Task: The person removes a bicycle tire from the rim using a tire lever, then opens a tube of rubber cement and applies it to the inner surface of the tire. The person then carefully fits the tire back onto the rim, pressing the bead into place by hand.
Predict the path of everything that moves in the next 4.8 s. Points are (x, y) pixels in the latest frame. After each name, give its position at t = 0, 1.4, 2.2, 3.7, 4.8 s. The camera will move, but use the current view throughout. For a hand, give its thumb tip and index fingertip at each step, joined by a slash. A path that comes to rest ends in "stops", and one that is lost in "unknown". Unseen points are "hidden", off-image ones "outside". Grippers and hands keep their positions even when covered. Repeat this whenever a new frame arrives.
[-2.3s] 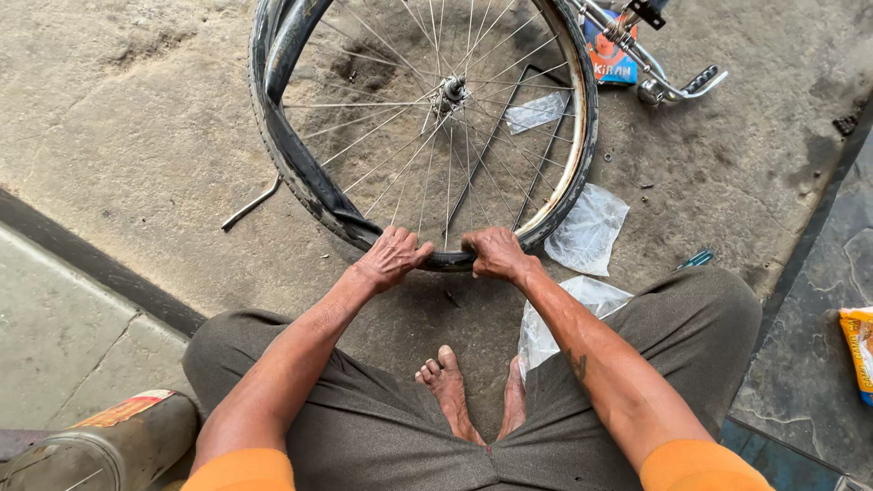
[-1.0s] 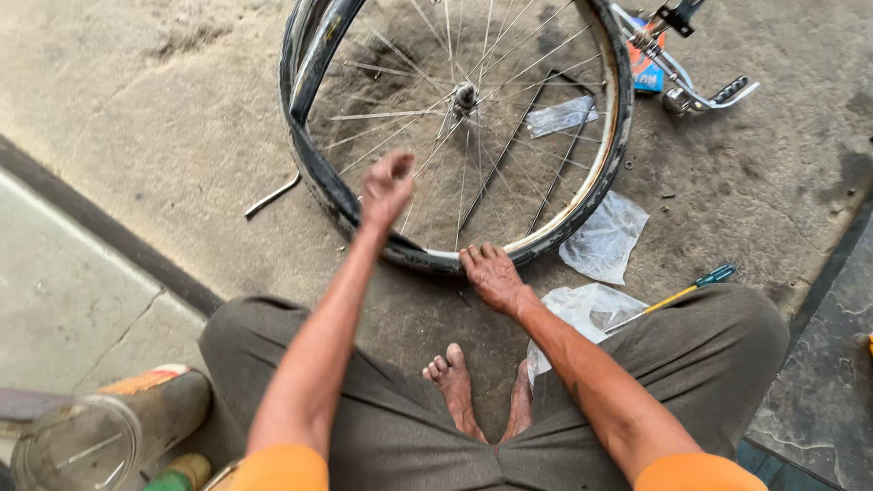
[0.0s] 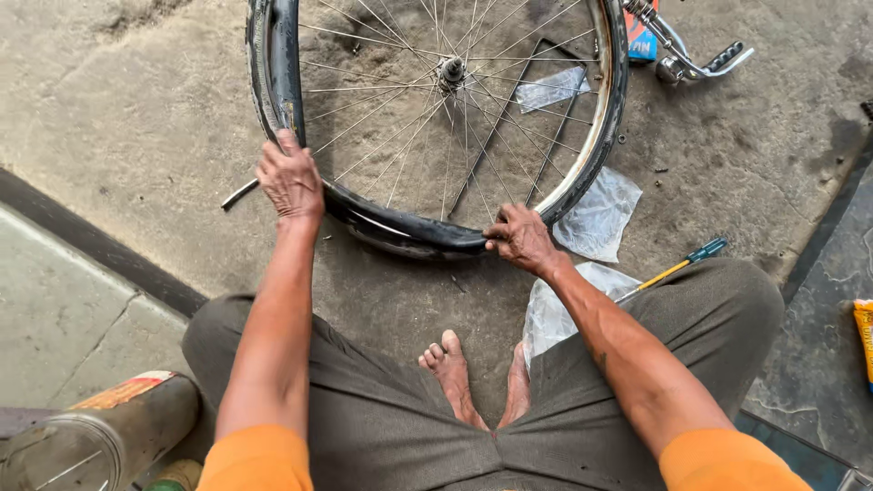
black rubber inner tube: (295, 150) (303, 121) (317, 127) (323, 169) (353, 201)
left hand: (308, 144)/(291, 129) (418, 258)/(430, 242) (386, 258)/(415, 200) (426, 267)/(436, 257) (428, 265)/(454, 226)
right hand: (488, 248)/(487, 234) (469, 264)/(470, 250) (507, 251)/(502, 231) (457, 259)/(457, 248) (510, 249)/(507, 242)

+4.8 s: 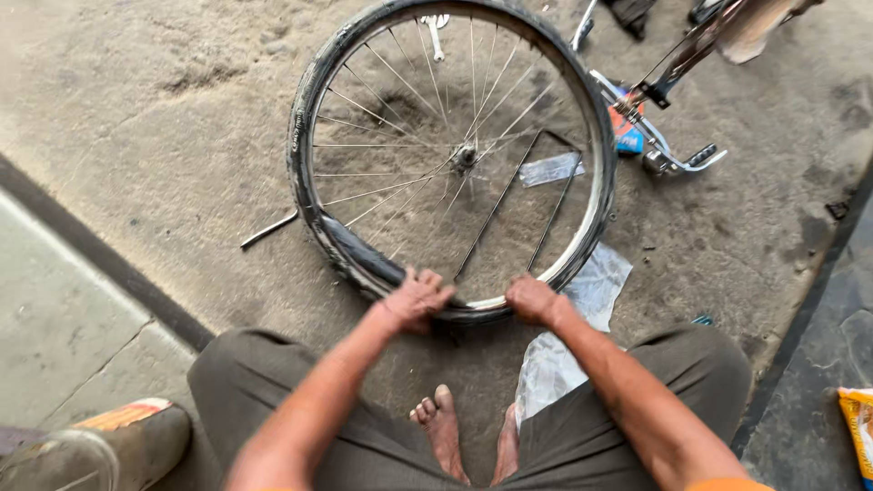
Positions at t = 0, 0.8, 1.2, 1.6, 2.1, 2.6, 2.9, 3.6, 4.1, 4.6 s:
left hand: (426, 321)/(454, 285) (399, 318)/(423, 303) (411, 309)/(412, 301) (413, 309)/(423, 296) (415, 318)/(423, 301) (416, 303)/(420, 276) (327, 223)/(281, 225) (331, 217)/(350, 234) (332, 219)/(353, 241) (351, 181)/(307, 200)
right hand: (506, 312)/(503, 305) (485, 329)/(460, 314) (462, 326)/(459, 313) (488, 305)/(490, 299) (462, 321)/(463, 311) (453, 315)/(453, 308) (454, 314)/(455, 304) (397, 289)/(405, 263) (393, 296)/(400, 279) (447, 311)/(435, 294)

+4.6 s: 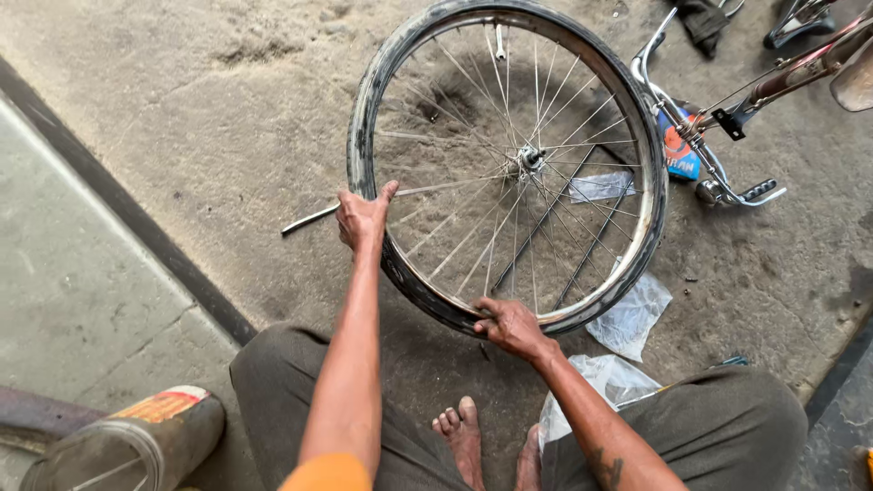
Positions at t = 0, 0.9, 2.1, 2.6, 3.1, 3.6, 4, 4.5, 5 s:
left hand: (403, 178)/(354, 192) (394, 199)/(391, 215) (372, 156)/(361, 205) (364, 166)/(365, 213) (363, 147)/(360, 199) (384, 173)/(369, 211) (392, 166)/(377, 193) (396, 193)/(389, 204) (398, 190)/(387, 205)
right hand: (484, 324)/(473, 304) (396, 267)/(412, 252) (474, 322)/(486, 313) (531, 327)/(530, 313) (560, 317)/(549, 309) (419, 280)/(418, 255) (390, 269)/(414, 272) (394, 278)/(422, 287) (361, 242)/(379, 238)

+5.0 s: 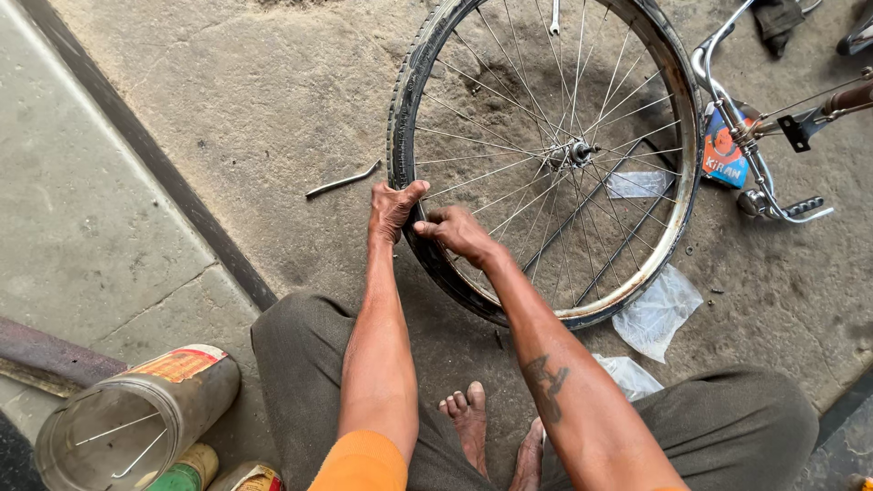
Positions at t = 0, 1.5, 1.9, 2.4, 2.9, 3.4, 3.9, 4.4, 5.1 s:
left hand: (439, 167)/(424, 180) (424, 121)/(392, 166) (414, 117)/(402, 147) (413, 114)/(406, 138) (436, 179)/(433, 189) (432, 168)/(429, 184) (428, 170)/(426, 184) stops
right hand: (394, 217)/(411, 214) (441, 284)/(463, 275) (457, 292)/(481, 284) (455, 288)/(476, 284) (491, 247)/(484, 244) (455, 259)/(455, 253) (460, 256)/(453, 247) (458, 254)/(458, 252) (456, 266)/(459, 261)

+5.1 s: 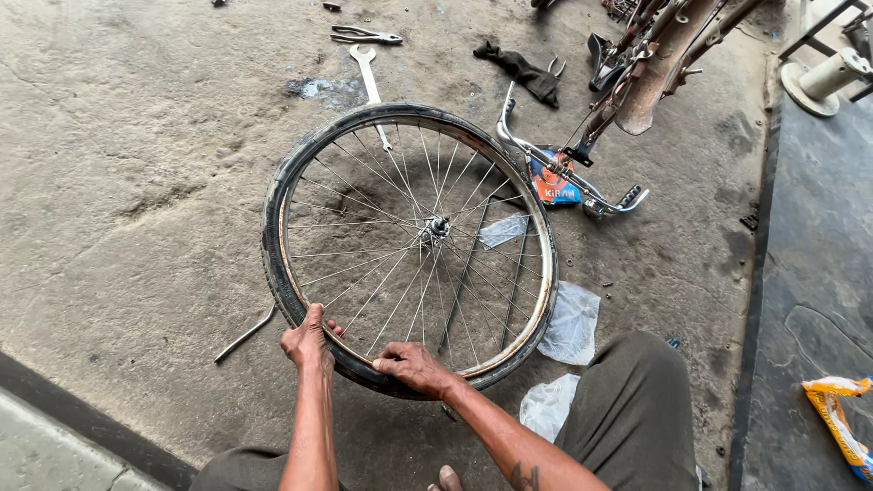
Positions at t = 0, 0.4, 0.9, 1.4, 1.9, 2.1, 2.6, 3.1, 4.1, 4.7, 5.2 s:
spoked bicycle wheel with black tire: (430, 235) (433, 242) (435, 244) (433, 246) (436, 245) (434, 249) (433, 246) (434, 246) (442, 258) (416, 195) (410, 225)
left hand: (316, 297)/(317, 308) (299, 288)/(307, 309) (290, 261)/(301, 293) (313, 280)/(315, 309) (336, 294)/(288, 307) (334, 306)/(279, 318) (335, 317)/(336, 323) (319, 299)/(299, 307) (282, 242)/(281, 290) (80, 43)/(39, 88) (159, 183)/(98, 164)
right hand: (371, 365)/(375, 358) (419, 414)/(403, 356) (339, 309)/(338, 288) (310, 333)/(309, 321) (337, 317)/(329, 309) (353, 343)/(348, 332) (336, 375)/(347, 348) (355, 377)/(353, 353) (487, 361)/(494, 340) (374, 312)/(369, 299) (396, 347)/(383, 344)

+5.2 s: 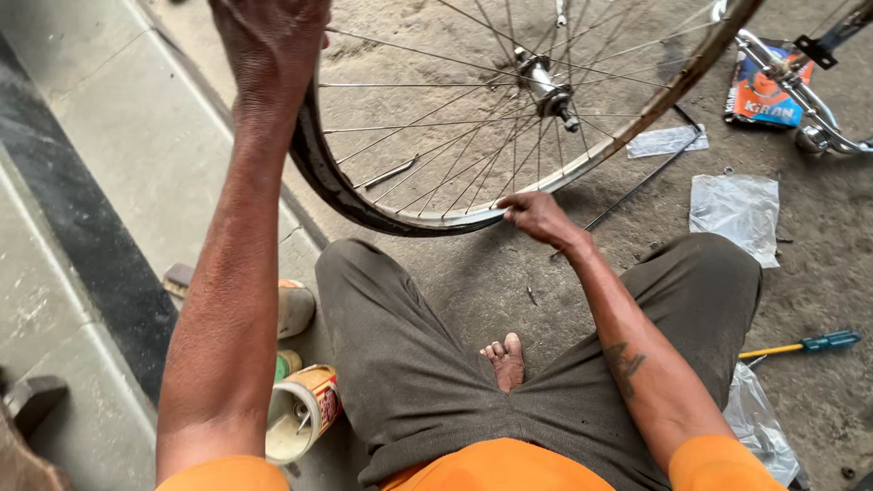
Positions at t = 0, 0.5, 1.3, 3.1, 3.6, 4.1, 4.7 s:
spoked bicycle wheel with black tire: (543, 85) (533, 80) (465, 39) (575, 70) (570, 82) stops
bent metal tire lever: (390, 173) (390, 173) hidden (343, 80) (372, 124) (390, 152) (366, 169)
right hand: (504, 216)/(494, 212) (389, 253)/(386, 236) (369, 215)/(372, 195) (281, 123)/(347, 43) (337, 179)/(342, 111) (411, 169)/(376, 143) (276, 222)/(281, 194)

